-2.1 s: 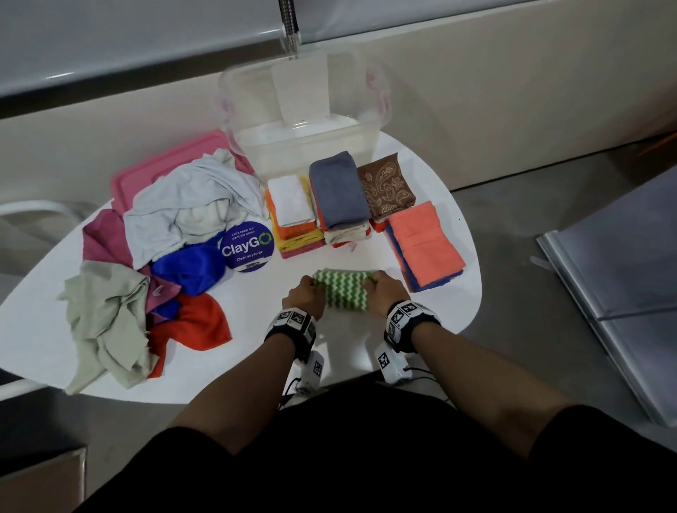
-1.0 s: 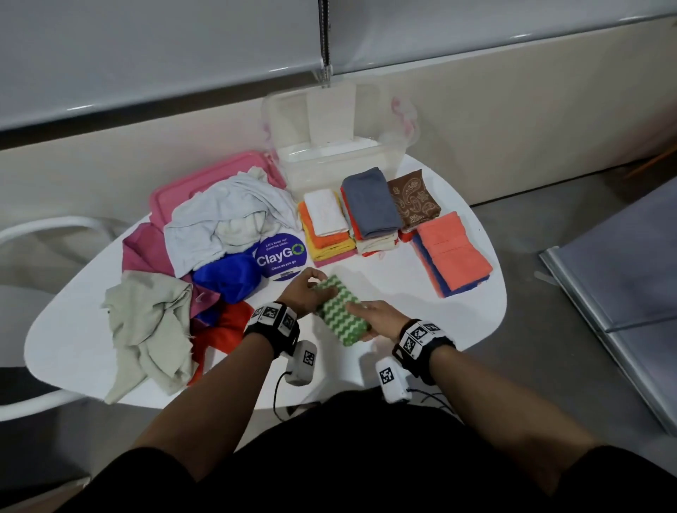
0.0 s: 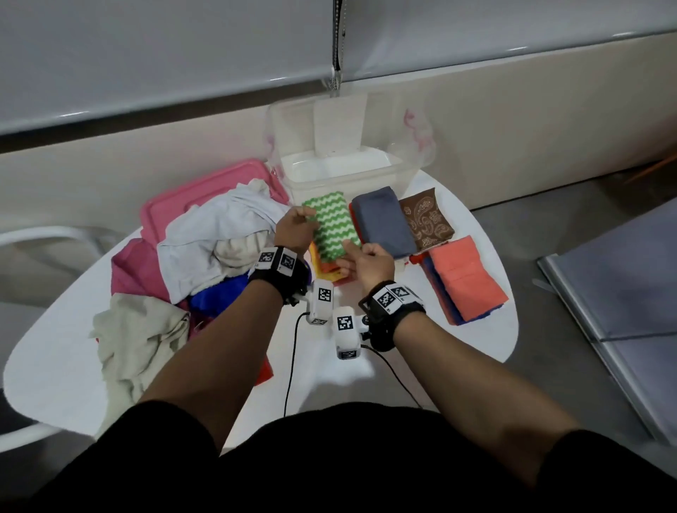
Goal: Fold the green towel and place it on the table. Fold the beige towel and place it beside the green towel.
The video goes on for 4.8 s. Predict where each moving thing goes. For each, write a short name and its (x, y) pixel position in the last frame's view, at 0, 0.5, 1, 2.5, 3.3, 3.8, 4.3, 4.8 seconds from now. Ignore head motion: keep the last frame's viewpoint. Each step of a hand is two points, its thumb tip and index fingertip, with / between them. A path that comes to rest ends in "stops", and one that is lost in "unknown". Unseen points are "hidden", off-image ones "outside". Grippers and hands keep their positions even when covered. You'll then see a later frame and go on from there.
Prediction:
beige towel: (137, 344) (137, 344) (137, 344) (169, 349) (226, 252) (363, 260) (340, 328) (317, 351)
left hand: (316, 230)/(316, 218) (330, 217)/(323, 210) (344, 231)/(340, 211) (103, 330)/(109, 337) outside (16, 206)/outside (247, 308)/(237, 269) (296, 292)/(290, 266)
right hand: (345, 242)/(363, 252) (372, 232)/(377, 231) (377, 234)/(371, 217) (249, 374)/(250, 347) (335, 256)/(327, 253) (546, 230)/(516, 240) (409, 310)/(422, 289) (328, 276)/(318, 264)

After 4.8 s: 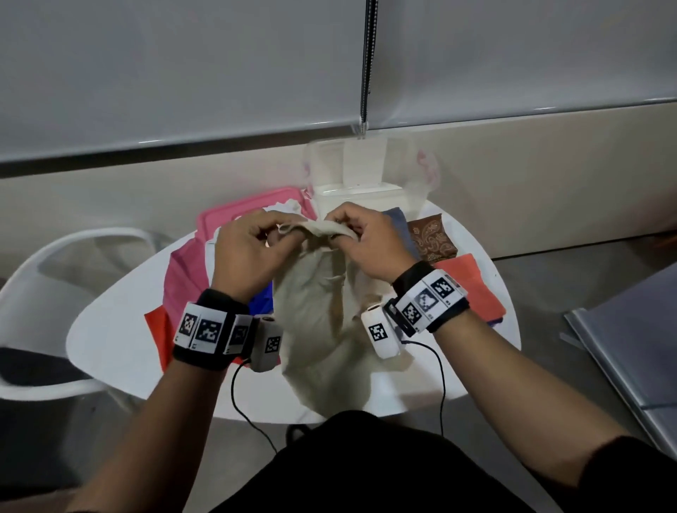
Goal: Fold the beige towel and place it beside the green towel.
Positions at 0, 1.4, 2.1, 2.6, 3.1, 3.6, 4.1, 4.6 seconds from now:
beige towel: (320, 312) (372, 292) (342, 325) (347, 344) (347, 344) (336, 337) (344, 338) (344, 358)
left hand: (306, 231)/(304, 214) (217, 298)/(222, 288) (244, 291)/(249, 287) (248, 387)/(261, 377) (281, 333)/(271, 332) (263, 338)/(253, 337) (247, 381)/(255, 375) (271, 365)/(233, 367)
right hand: (333, 239)/(326, 227) (524, 253)/(517, 245) (453, 289)/(449, 286) (469, 371)/(451, 364) (426, 325)/(414, 299) (420, 319)/(417, 312) (439, 373)/(426, 362) (420, 380)/(417, 362)

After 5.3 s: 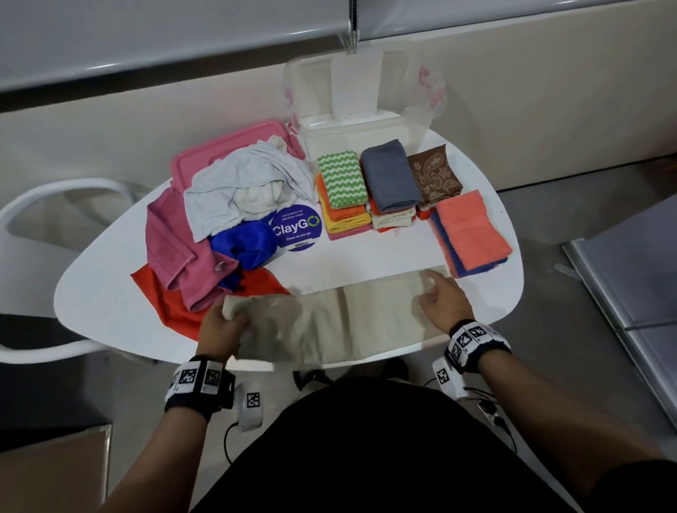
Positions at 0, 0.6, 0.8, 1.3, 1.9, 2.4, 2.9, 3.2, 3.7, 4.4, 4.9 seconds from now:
beige towel: (336, 320) (407, 310) (401, 311) (395, 306) (377, 299) (393, 283) (396, 284) (398, 285) (403, 292) (362, 300) (398, 250)
left hand: (247, 310)/(243, 304) (375, 300)/(372, 268) (377, 296)/(369, 285) (372, 305)/(352, 311) (355, 292)/(341, 280) (369, 301)/(369, 295) (378, 264)/(370, 264) (382, 262)/(364, 261) (387, 298)/(398, 281) (361, 298)/(344, 293) (388, 243)/(376, 236)
right hand: (424, 295)/(422, 273) (441, 264)/(413, 282) (429, 305)/(428, 288) (415, 332)/(398, 311) (399, 349)/(386, 334) (391, 324)/(402, 308) (428, 295)/(421, 313) (423, 301)/(427, 308) (405, 327)/(401, 313) (363, 303)/(374, 320) (409, 234)/(407, 238)

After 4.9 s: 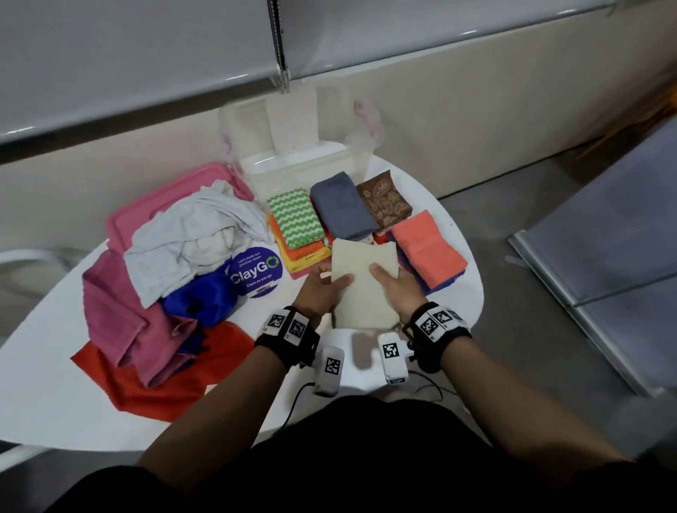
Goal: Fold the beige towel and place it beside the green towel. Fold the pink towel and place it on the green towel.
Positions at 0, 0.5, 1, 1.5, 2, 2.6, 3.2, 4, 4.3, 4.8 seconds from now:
beige towel: (364, 283) (405, 244) (431, 247) stops
pink towel: (129, 323) (129, 323) (129, 323) (129, 323) (129, 323) (129, 323) (121, 313) (270, 248) (317, 232) (336, 361)
left hand: (353, 277)/(340, 272) (392, 249)/(386, 242) (424, 251)/(410, 256) (453, 270)/(427, 230) (432, 251)/(405, 222) (204, 342)/(169, 331) (96, 294)/(105, 301) (198, 249)/(199, 250) (226, 202)/(228, 202) (310, 405)/(300, 412)
right hand: (371, 264)/(370, 267) (406, 215)/(401, 230) (430, 217)/(437, 239) (438, 223)/(434, 234) (457, 203)/(457, 204) (304, 317)/(313, 313) (231, 370)/(226, 340) (315, 183)/(313, 188) (396, 161)/(394, 165) (404, 373)/(396, 372)

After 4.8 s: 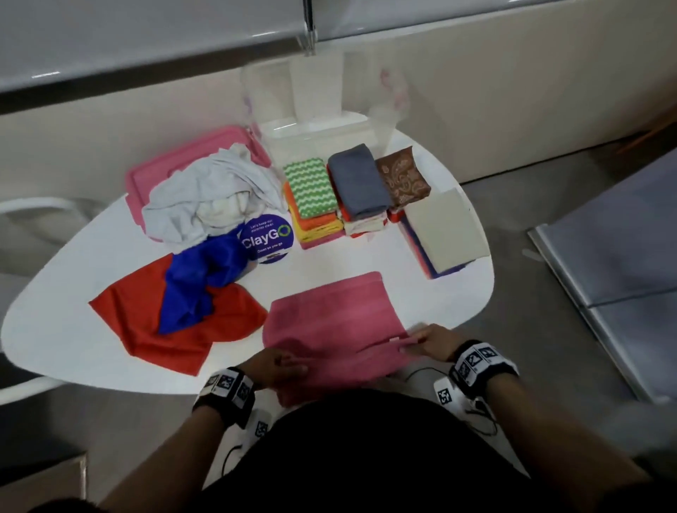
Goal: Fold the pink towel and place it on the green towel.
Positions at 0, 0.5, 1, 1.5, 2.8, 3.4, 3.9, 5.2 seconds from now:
pink towel: (336, 333) (337, 326) (336, 323) (344, 312) (341, 312) (347, 306) (359, 294) (356, 294)
left hand: (308, 371)/(297, 376) (288, 312)/(278, 319) (285, 311)/(275, 319) (288, 301)/(283, 303) (291, 327)/(279, 309) (291, 369)/(300, 327) (316, 312)/(311, 315) (319, 337)/(335, 305)
right hand: (402, 352)/(395, 350) (376, 290)/(389, 303) (381, 291)/(381, 291) (403, 276)/(399, 276) (377, 311)/(379, 281) (332, 381)/(325, 362) (377, 320)/(378, 326) (370, 338)/(370, 320)

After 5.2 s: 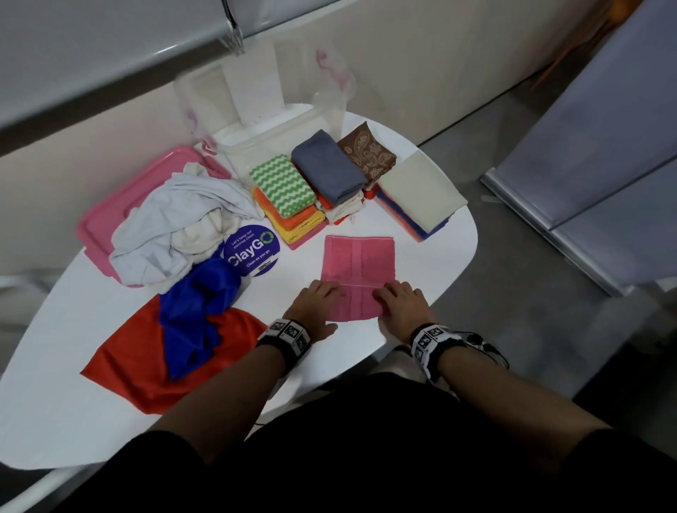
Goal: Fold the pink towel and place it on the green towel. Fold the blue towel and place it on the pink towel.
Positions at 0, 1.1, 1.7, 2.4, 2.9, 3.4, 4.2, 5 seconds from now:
pink towel: (358, 276) (358, 262) (362, 264) (376, 267) (335, 159) (335, 160) (330, 164) (330, 164)
blue towel: (197, 312) (197, 312) (197, 312) (197, 312) (197, 312) (197, 312) (201, 304) (208, 295)
left hand: (336, 329)/(341, 293) (328, 253)/(320, 256) (358, 258)/(340, 259) (368, 248)/(360, 251) (314, 144)/(297, 145) (335, 149)/(331, 141) (226, 281)/(189, 274) (195, 296)/(196, 305)
right hand: (385, 313)/(378, 297) (383, 237)/(386, 244) (367, 262)/(352, 235) (380, 260)/(392, 265) (354, 145)/(355, 140) (352, 172)/(341, 158) (325, 237)/(347, 233) (295, 303)/(290, 278)

